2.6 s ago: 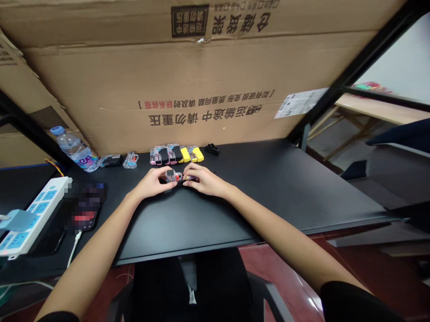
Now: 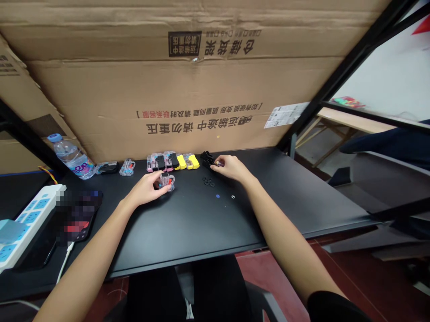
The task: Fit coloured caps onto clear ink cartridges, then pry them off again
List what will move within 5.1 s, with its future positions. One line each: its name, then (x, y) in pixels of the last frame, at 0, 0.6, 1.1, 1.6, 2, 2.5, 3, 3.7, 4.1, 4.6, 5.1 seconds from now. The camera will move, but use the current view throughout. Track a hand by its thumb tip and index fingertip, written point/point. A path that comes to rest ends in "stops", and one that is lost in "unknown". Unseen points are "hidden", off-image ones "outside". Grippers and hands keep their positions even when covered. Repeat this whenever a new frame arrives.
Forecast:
clear ink cartridge: (167, 182) (166, 182) (166, 183) (137, 156) (140, 169) (142, 173) (141, 169) (139, 166) stops
clear ink cartridge: (153, 160) (153, 160) (153, 160) (153, 160) (153, 160) (153, 160) (153, 160) (153, 160) (152, 162) (149, 154) (164, 171)
black cartridge cap: (161, 162) (161, 162) (161, 162) (161, 162) (161, 162) (161, 162) (161, 162) (161, 162) (161, 164) (155, 153) (173, 169)
purple screwdriver: (219, 164) (216, 154) (215, 157) (214, 160) (214, 162) (206, 164) (204, 169) (202, 170) (185, 184) (184, 184) (194, 177)
left hand: (170, 186)/(163, 184) (171, 186)/(164, 184) (170, 186)/(164, 184) (143, 158)/(132, 147) (140, 165)/(140, 168) (141, 169)/(140, 171) (148, 176)/(146, 174) (159, 177)/(161, 179) (161, 183)/(163, 176) (154, 175)/(159, 162) (166, 175)/(168, 175)
right hand: (211, 166)/(215, 165) (206, 160)/(214, 154) (205, 161)/(213, 160) (206, 160)/(215, 154) (204, 163)/(212, 155) (200, 165)/(199, 162) (198, 170)/(194, 169) (196, 170)/(191, 168) (182, 184)/(172, 178) (181, 184)/(172, 180) (182, 176)/(178, 167)

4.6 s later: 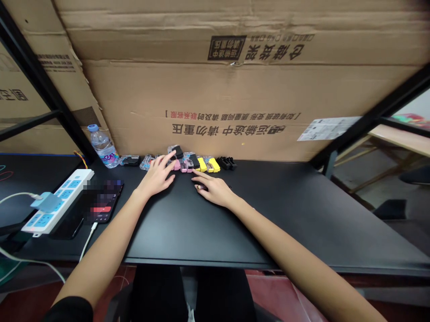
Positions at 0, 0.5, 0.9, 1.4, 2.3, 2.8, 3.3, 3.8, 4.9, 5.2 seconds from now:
clear ink cartridge: (172, 152) (185, 171) (189, 183) (186, 186) (186, 189) (186, 188) (187, 189) (187, 190) (186, 185) (187, 185)
black cartridge cap: (179, 152) (195, 171) (201, 183) (202, 193) (202, 197) (202, 197) (203, 197) (203, 198) (200, 191) (200, 190)
purple screwdriver: (202, 187) (215, 182) (212, 187) (220, 181) (213, 175) stops
left hand: (174, 173)/(180, 162) (187, 176)/(189, 175) (190, 182)/(191, 173) (197, 199)/(196, 188) (198, 202)/(196, 191) (197, 203)/(196, 191) (198, 203)/(201, 188) (199, 204)/(198, 191) (198, 196)/(198, 184) (198, 196)/(198, 184)
right hand: (199, 187)/(190, 182) (203, 179)/(199, 169) (200, 188)/(196, 180) (211, 177)/(204, 177) (207, 175)/(206, 179) (203, 181)/(203, 183) (208, 175)/(205, 182) (206, 179)/(204, 183) stops

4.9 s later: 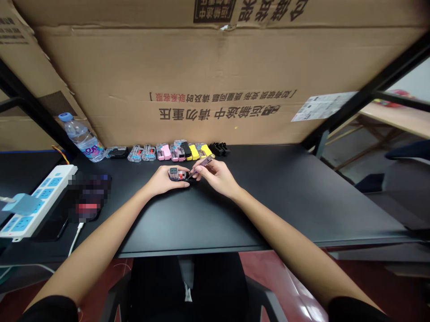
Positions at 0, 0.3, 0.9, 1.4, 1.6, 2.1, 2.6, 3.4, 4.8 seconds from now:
clear ink cartridge: (177, 174) (178, 175) (177, 175) (178, 175) (178, 175) (178, 175) (178, 175) (176, 172) (166, 164)
black cartridge cap: (191, 180) (191, 179) (191, 178) (190, 178) (191, 178) (191, 179) (191, 178) (190, 175) (181, 166)
purple screwdriver: (202, 165) (203, 165) (202, 166) (204, 167) (203, 166) (202, 168) (203, 166) (210, 160) (201, 170)
left hand: (190, 186)/(190, 173) (190, 186)/(190, 173) (190, 185)/(190, 173) (190, 186)/(189, 173) (190, 186)/(190, 173) (190, 186)/(190, 174) (189, 187)/(189, 174) (187, 180)/(186, 171) (178, 166)/(176, 166)
right hand: (195, 166)/(193, 171) (196, 166)/(195, 170) (192, 174)/(192, 173) (193, 171)/(196, 172) (194, 169)/(194, 172) (191, 174)/(192, 173) (192, 172)/(193, 172) (200, 164)/(202, 164) (193, 171)/(195, 176)

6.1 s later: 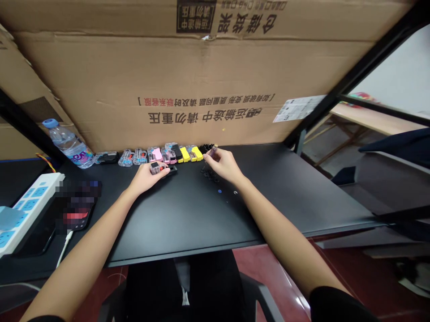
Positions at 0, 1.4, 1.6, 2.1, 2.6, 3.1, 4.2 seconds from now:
clear ink cartridge: (159, 167) (171, 173) (171, 174) (171, 175) (174, 177) (173, 176) (164, 169)
black cartridge cap: (172, 168) (181, 178) (180, 178) (183, 178) (185, 179) (186, 178) (219, 146)
purple screwdriver: (210, 155) (189, 177) (188, 178) (193, 176) (194, 176) (193, 177) (233, 147)
left hand: (170, 169)/(168, 169) (176, 183)/(176, 171) (175, 182)/(175, 171) (173, 182)/(176, 175) (175, 183)/(177, 177) (174, 182)/(177, 176) (168, 175)/(167, 155)
right hand: (204, 155)/(207, 160) (182, 181)/(182, 183) (183, 181)/(183, 183) (183, 178)/(182, 179) (184, 179)/(183, 180) (186, 177)/(183, 179) (227, 143)/(225, 148)

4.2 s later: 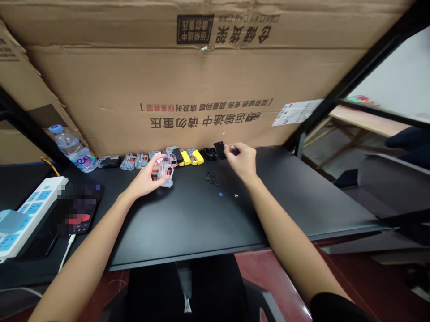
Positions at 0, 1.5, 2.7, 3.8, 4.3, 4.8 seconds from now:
clear ink cartridge: (165, 173) hidden (131, 179) stops
clear ink cartridge: (171, 152) (171, 152) (171, 152) (172, 176) (171, 180) (170, 180)
black cartridge cap: (177, 155) (177, 155) (178, 156) (184, 180) (186, 187) (186, 188)
purple screwdriver: (233, 150) (225, 153) (184, 175) (195, 176) (206, 164) (197, 164)
left hand: (169, 178)/(168, 159) (140, 174)/(141, 174) (168, 178)/(173, 172) (172, 174)/(171, 169) (181, 190)/(177, 178) (181, 191)/(178, 182)
right hand: (227, 147)/(225, 152) (220, 151)/(216, 152) (186, 173)/(180, 162) (188, 184)/(184, 174) (200, 157)/(195, 162) (187, 166)/(190, 168)

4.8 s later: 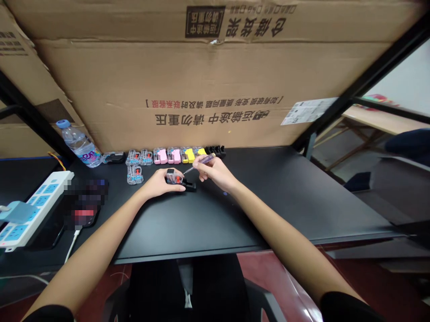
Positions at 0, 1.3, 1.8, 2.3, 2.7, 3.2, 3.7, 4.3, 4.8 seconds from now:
black cartridge cap: (190, 186) (190, 187) (190, 187) (190, 188) (190, 180) (189, 181) (187, 178) stops
purple screwdriver: (202, 162) (195, 165) stops
right hand: (191, 164)/(195, 165) (189, 168)/(190, 169) (187, 170)/(193, 173) (191, 164)/(192, 167) (189, 168)/(188, 170) (184, 175)/(190, 175) (186, 171)/(190, 173) stops

